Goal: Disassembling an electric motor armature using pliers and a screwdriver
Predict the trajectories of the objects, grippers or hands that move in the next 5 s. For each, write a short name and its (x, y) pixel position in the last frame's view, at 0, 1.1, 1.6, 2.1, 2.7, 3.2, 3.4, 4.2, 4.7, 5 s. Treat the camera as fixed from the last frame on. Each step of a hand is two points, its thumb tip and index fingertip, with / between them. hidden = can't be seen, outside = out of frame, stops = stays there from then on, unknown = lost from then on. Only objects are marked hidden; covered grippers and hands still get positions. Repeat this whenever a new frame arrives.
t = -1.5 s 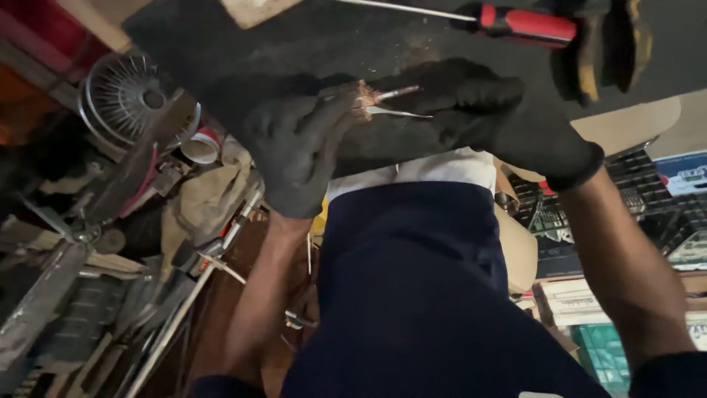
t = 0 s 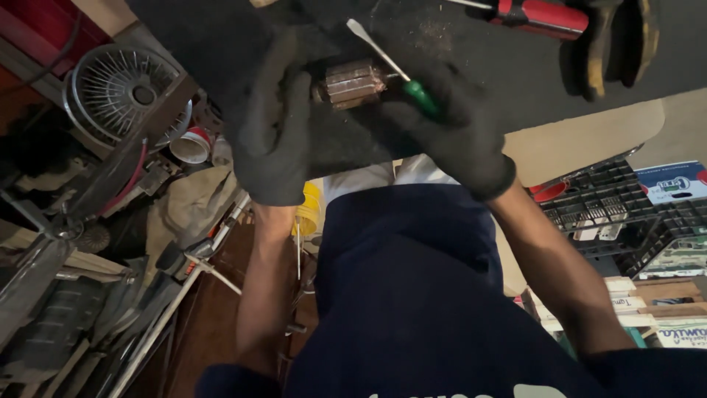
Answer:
copper-wound motor armature: (353, 85) (370, 81) (363, 87) (354, 81) (400, 246) outside outside outside outside outside
green-handled screwdriver: (409, 87) (431, 74) (426, 75) (467, 50) (485, 103) stops
yellow-and-black cutting pliers: (616, 33) (616, 33) (616, 33) (616, 33) (647, 5) outside hidden outside outside hidden
left hand: (305, 83)/(288, 43) (384, 91)/(383, 83) (360, 89)/(374, 64) (366, 108)/(351, 38) (393, 253)/(394, 176) outside outside outside unknown
right hand: (388, 105)/(398, 57) (415, 75)/(421, 46) (410, 79)/(411, 72) (458, 80)/(477, 19) (572, 48)/(626, 16) outside unknown

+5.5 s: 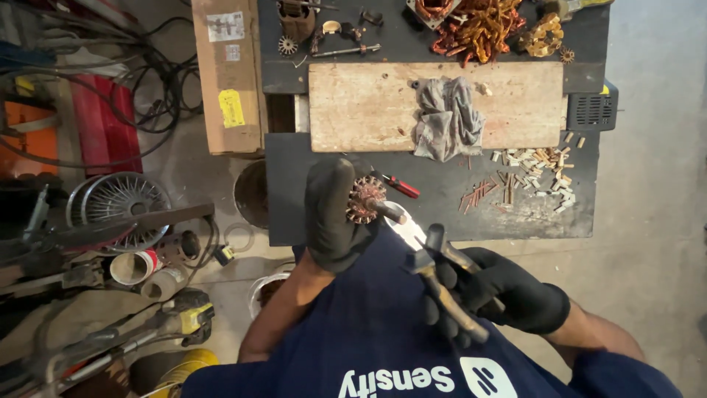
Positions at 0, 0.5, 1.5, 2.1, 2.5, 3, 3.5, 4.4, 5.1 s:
copper-wound motor armature: (365, 200) (364, 193) (343, 189) (366, 231) (366, 251) (370, 239) (392, 203) (389, 227) (349, 199)
yellow-and-black cutting pliers: (428, 254) (417, 247) (449, 211) (454, 233) (451, 250) (449, 233) (435, 214) (441, 175) (433, 175)
left hand: (402, 211)/(344, 169) (394, 190)/(364, 142) (379, 198)/(352, 150) (393, 240)/(357, 172) (389, 259)/(333, 205) (374, 243)/(346, 205) (411, 233)/(377, 186) (416, 239)/(387, 190) (348, 205)/(344, 195)
right hand: (465, 304)/(427, 294) (440, 296)/(432, 274) (465, 223)/(444, 213) (472, 241)/(451, 220) (501, 249)/(445, 228) (483, 226)/(442, 208) (461, 227)/(464, 187) (435, 189)/(443, 171) (419, 212)/(429, 197)

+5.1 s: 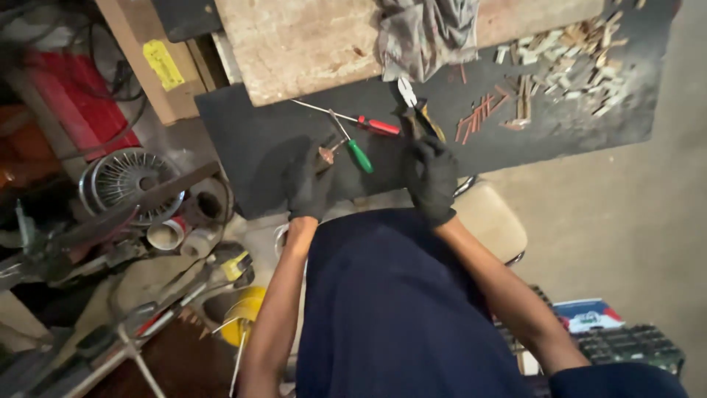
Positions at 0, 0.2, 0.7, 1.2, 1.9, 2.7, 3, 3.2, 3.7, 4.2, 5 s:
copper-wound motor armature: (321, 160) (323, 156) (324, 150) (324, 144) (321, 146) (324, 151) (323, 158) (327, 155) (335, 156) stops
green-handled screwdriver: (353, 146) (353, 146) (390, 159) (366, 162) (344, 171) (335, 167) (334, 194) (342, 188) (360, 173) (361, 167) (359, 165)
yellow-and-black cutting pliers: (416, 111) (420, 111) (420, 111) (420, 111) (420, 111) (420, 111) (420, 111) (419, 114) (382, 235) (375, 243) (356, 217)
left hand: (322, 167)/(314, 156) (335, 168)/(319, 145) (318, 156)/(318, 142) (309, 137)/(310, 128) (314, 156)/(308, 138) (330, 162)/(334, 160) (328, 169)/(335, 164) (334, 165)/(342, 154) (342, 156)/(344, 146) (337, 154)/(335, 147) (339, 155)/(331, 149)
right hand: (407, 159)/(416, 139) (363, 163)/(374, 142) (399, 170)/(409, 152) (379, 170)/(392, 159) (339, 192)/(354, 176) (321, 188)/(333, 164) (391, 161)/(415, 141) (411, 149)/(437, 119) (365, 248)/(384, 238) (349, 256)/(360, 233) (346, 246)/(359, 222)

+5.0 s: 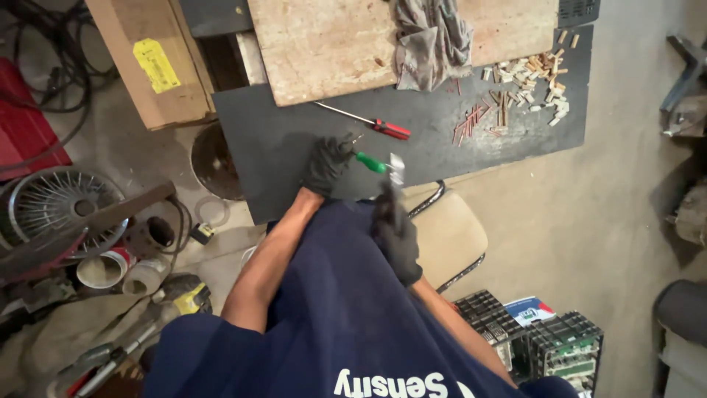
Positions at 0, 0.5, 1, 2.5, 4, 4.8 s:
green-handled screwdriver: (363, 159) (370, 154) (377, 149) (383, 170) (384, 182) (401, 152)
yellow-and-black cutting pliers: (394, 190) (406, 148) (403, 140) stops
left hand: (347, 148)/(339, 143) (356, 151)/(352, 135) (352, 145)/(352, 129) (355, 164)/(348, 142) (370, 179)/(370, 158) (368, 165)/(362, 135)
right hand: (382, 220)/(392, 198) (392, 162)/(412, 154) (376, 161)/(392, 126) (382, 184)/(383, 164) (371, 180)/(382, 164) (404, 156)/(407, 146)

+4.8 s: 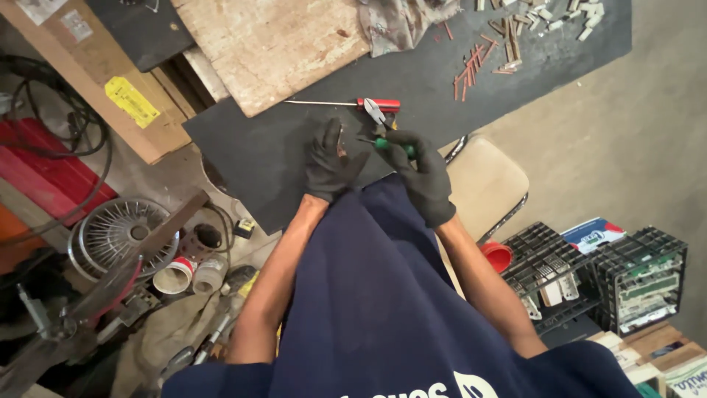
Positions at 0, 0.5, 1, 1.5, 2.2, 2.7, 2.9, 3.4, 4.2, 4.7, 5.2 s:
copper-wound motor armature: (340, 149) (339, 151) (337, 150) (339, 150) hidden hidden hidden hidden hidden (325, 145) (330, 153)
green-handled screwdriver: (382, 144) (368, 146) (362, 152) (363, 152) (371, 157) (371, 158) (372, 157) (371, 155) (357, 157) (342, 165) (374, 151)
yellow-and-black cutting pliers: (386, 125) (386, 125) (386, 125) (386, 125) (386, 125) (406, 142) (423, 179) (429, 192) (395, 139) (407, 126) (407, 126)
left hand: (361, 153)/(345, 123) (369, 155)/(340, 121) (364, 153)/(343, 119) (356, 151)/(346, 125) (354, 150)/(353, 128) (354, 148)/(353, 127) (352, 147)/(349, 126) (350, 145)/(346, 126) (349, 145)/(347, 128) (350, 140)/(348, 123) (347, 153)/(315, 126)
right hand: (386, 148)/(387, 135) (369, 150)/(365, 137) (368, 162)/(363, 151) (370, 166)/(367, 156) (398, 152)/(403, 127) (396, 167)/(411, 143) (410, 207)/(422, 197) (399, 221)/(399, 214) (392, 157)/(411, 127) (375, 155)/(369, 136) (373, 162)/(375, 144)

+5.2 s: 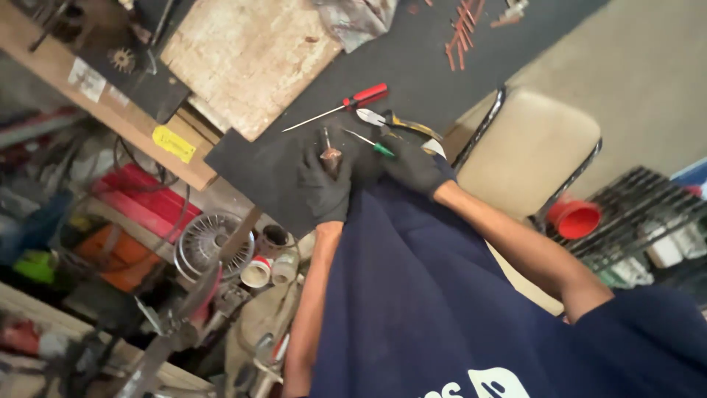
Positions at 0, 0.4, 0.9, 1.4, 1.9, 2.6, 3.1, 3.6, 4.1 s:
copper-wound motor armature: (330, 161) (331, 171) (352, 239) (340, 322) (334, 337) (336, 338) (338, 338) (331, 341) (275, 311)
green-handled screwdriver: (378, 147) (387, 134) (380, 202) (389, 391) outside outside outside (394, 76) (381, 102)
yellow-and-black cutting pliers: (392, 124) (392, 124) (392, 124) (392, 124) (392, 124) (392, 124) (392, 124) (392, 124) (397, 109)
left hand: (347, 157)/(309, 139) (339, 159)/(326, 155) (374, 226)/(337, 207) (365, 303)/(294, 301) (343, 318)/(281, 327) (359, 315)/(278, 331) (361, 318)/(282, 322) (354, 325)/(278, 308) (263, 313)/(257, 283)
right hand: (377, 159)/(378, 139) (389, 142)/(381, 119) (398, 181)/(376, 163) (440, 296)/(424, 299) (423, 307)/(408, 313) (426, 321)/(399, 312) (438, 317)/(417, 306) (431, 71)/(400, 46) (399, 119)/(396, 96)

